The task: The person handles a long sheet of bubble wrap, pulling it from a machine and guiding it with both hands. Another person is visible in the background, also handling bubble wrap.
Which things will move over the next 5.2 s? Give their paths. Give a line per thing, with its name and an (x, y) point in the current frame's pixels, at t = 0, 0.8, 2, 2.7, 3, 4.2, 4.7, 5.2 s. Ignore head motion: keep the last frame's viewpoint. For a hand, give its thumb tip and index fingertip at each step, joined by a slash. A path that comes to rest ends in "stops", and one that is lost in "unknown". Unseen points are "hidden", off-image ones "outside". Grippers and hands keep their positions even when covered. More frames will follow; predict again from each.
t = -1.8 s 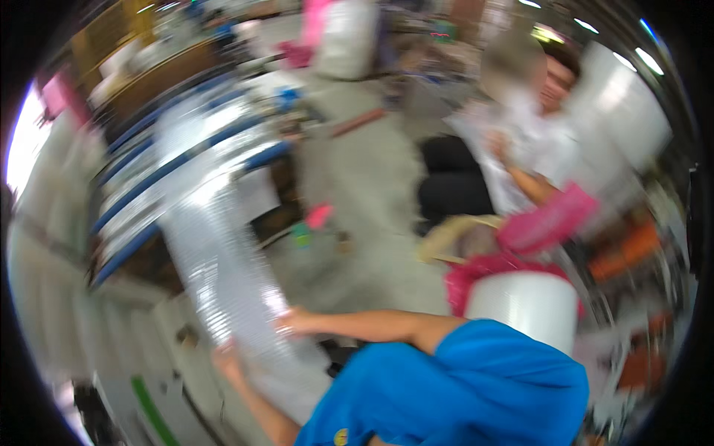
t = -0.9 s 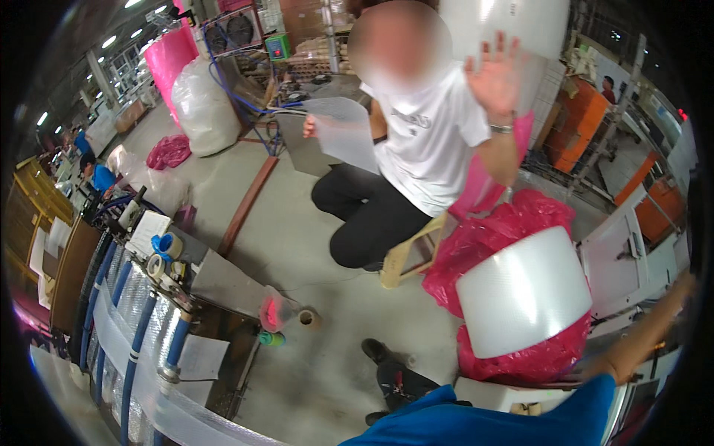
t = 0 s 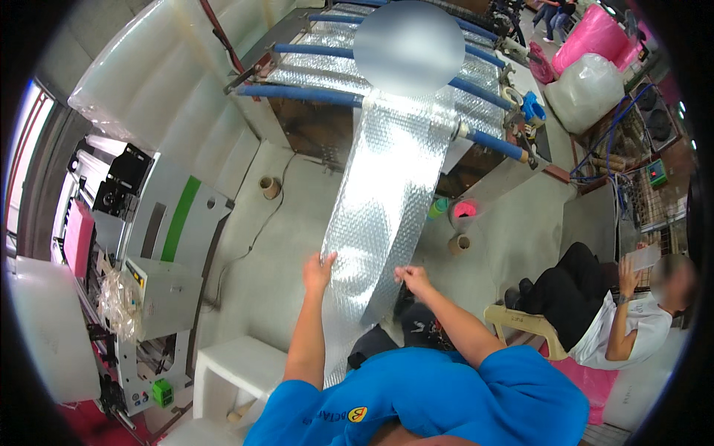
long clear bubble wrap sheet: (383, 201) (398, 148) (377, 234) (375, 237) (379, 224) (387, 190) (378, 225) (377, 222)
left hand: (336, 256)/(321, 258) (365, 170)/(352, 173) (328, 311)/(311, 299) (315, 335)/(300, 327) (328, 337)/(310, 326) (345, 296)/(319, 289) (305, 300)/(300, 296) (302, 288)/(296, 287)
right hand: (397, 271)/(397, 276) (428, 175)/(425, 183) (383, 307)/(381, 309) (383, 306)/(382, 307) (383, 310)/(381, 309) (389, 298)/(388, 302) (395, 303)/(388, 308) (396, 298)/(390, 305)

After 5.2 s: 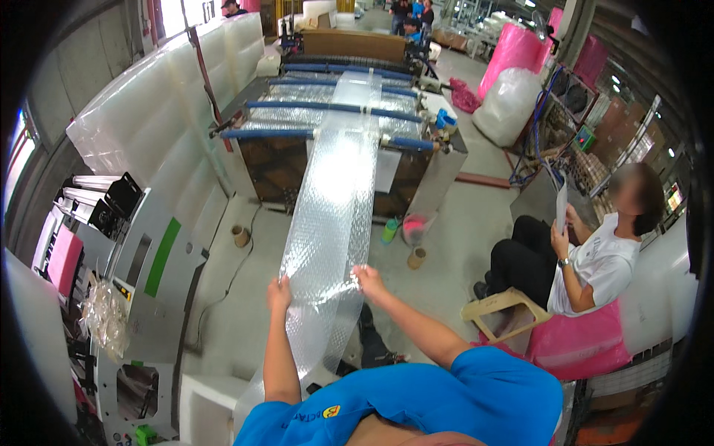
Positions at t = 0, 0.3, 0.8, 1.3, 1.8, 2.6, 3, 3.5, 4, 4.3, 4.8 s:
long clear bubble wrap sheet: (332, 217) (334, 215) (339, 210) (341, 193) (342, 191) (336, 213) (333, 219) (334, 217) (332, 201) (331, 184) (328, 192)
left hand: (286, 277)/(281, 282) (291, 282)/(289, 291) (298, 287)/(295, 293) (308, 232)/(304, 239) (323, 242)/(310, 244) (312, 281)/(293, 282) (298, 279)/(284, 278) (292, 284)/(280, 284) (304, 257)/(288, 261) (303, 226)/(290, 232) (305, 256)/(294, 261)
right hand: (356, 267)/(354, 276) (358, 273)/(359, 281) (358, 279)/(358, 285) (363, 226)/(362, 232) (360, 240)/(360, 244) (349, 287)/(349, 288) (351, 285)/(350, 289) (351, 291)/(352, 295) (349, 261)/(349, 269) (350, 228)/(348, 236) (349, 243)/(349, 245)

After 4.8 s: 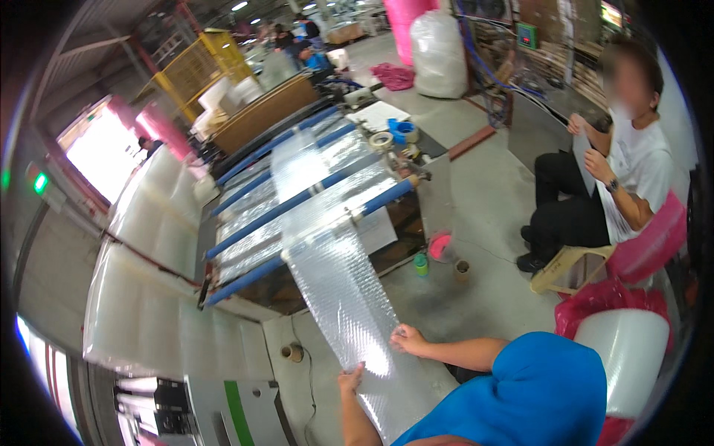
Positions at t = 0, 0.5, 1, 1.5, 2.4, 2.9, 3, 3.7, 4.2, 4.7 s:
long clear bubble wrap sheet: (340, 295) (357, 321) (364, 340) (358, 326) (340, 295) (344, 290) (348, 296) (360, 323) (360, 320) (355, 313)
left hand: (360, 365)/(353, 370) (380, 418)/(366, 420) (374, 423)/(362, 425) (377, 417)/(365, 418) (356, 362)/(344, 365) (358, 365)/(350, 374) (364, 376)/(359, 386) (375, 404)/(362, 405) (372, 403)/(354, 404) (376, 402)/(364, 403)
right hand: (392, 336)/(393, 337) (417, 391)/(417, 391) (420, 391)/(419, 392) (416, 389)/(420, 390) (389, 334)/(391, 337) (390, 326)/(390, 326) (397, 341)/(397, 339) (419, 385)/(419, 389) (419, 386)/(419, 384) (394, 404)/(399, 398)

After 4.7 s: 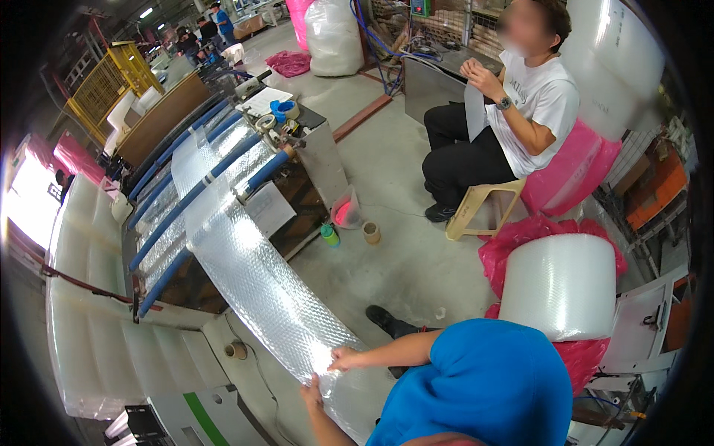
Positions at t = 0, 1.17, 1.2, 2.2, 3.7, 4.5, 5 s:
long clear bubble wrap sheet: (266, 290) (260, 281) (261, 279) (261, 304) (257, 260) (266, 287) (258, 314)
left hand: (313, 373)/(305, 378) (285, 339)/(282, 348) (286, 338)/(283, 349) (284, 376)/(290, 378) (266, 309)/(267, 312) (310, 361)/(306, 373) (270, 382)/(267, 386)
right hand: (328, 371)/(333, 364) (301, 347)/(302, 352) (305, 346)/(306, 346) (330, 331)/(332, 335) (291, 264)/(294, 269) (339, 327)/(341, 329) (322, 333)/(329, 338)

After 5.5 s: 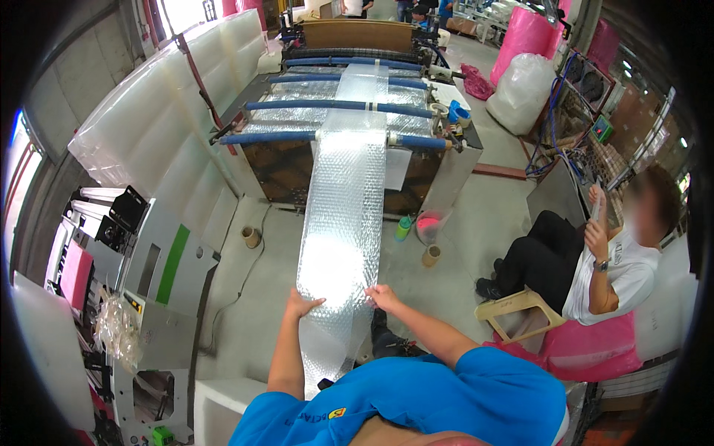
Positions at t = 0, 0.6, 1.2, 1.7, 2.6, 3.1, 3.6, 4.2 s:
long clear bubble wrap sheet: (343, 217) (345, 208) (347, 191) (346, 207) (335, 227) (340, 237) (343, 222) (348, 191)
left hand: (318, 299)/(301, 292) (322, 292)/(309, 289) (325, 235)/(314, 240) (322, 281)/(307, 284) (318, 314)/(292, 308) (321, 331)/(305, 324) (325, 308)/(298, 309) (330, 272)/(318, 272)
right hand: (366, 290)/(366, 295) (365, 279)/(366, 284) (375, 217)/(373, 220) (365, 284)/(365, 286) (367, 286)/(365, 291) (369, 289)/(368, 293) (369, 270)/(369, 275) (375, 223)/(373, 226)

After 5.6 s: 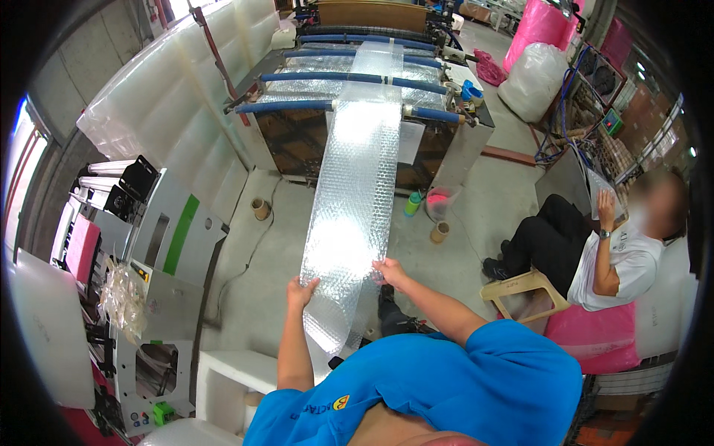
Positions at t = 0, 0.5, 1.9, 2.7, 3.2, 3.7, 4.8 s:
long clear bubble wrap sheet: (355, 195) (356, 187) (354, 168) (353, 184) (354, 185) (354, 187) (351, 170)
left hand: (317, 281)/(306, 281) (320, 284)/(306, 285) (322, 234)/(313, 242) (308, 265)/(294, 265) (308, 266)/(305, 271) (312, 273)/(310, 276) (321, 229)/(308, 233)
right hand: (374, 263)/(373, 265) (372, 269)/(371, 273) (361, 237)/(360, 241) (365, 252)/(363, 254) (370, 256)/(369, 258) (370, 263)/(367, 268) (363, 228)/(362, 231)

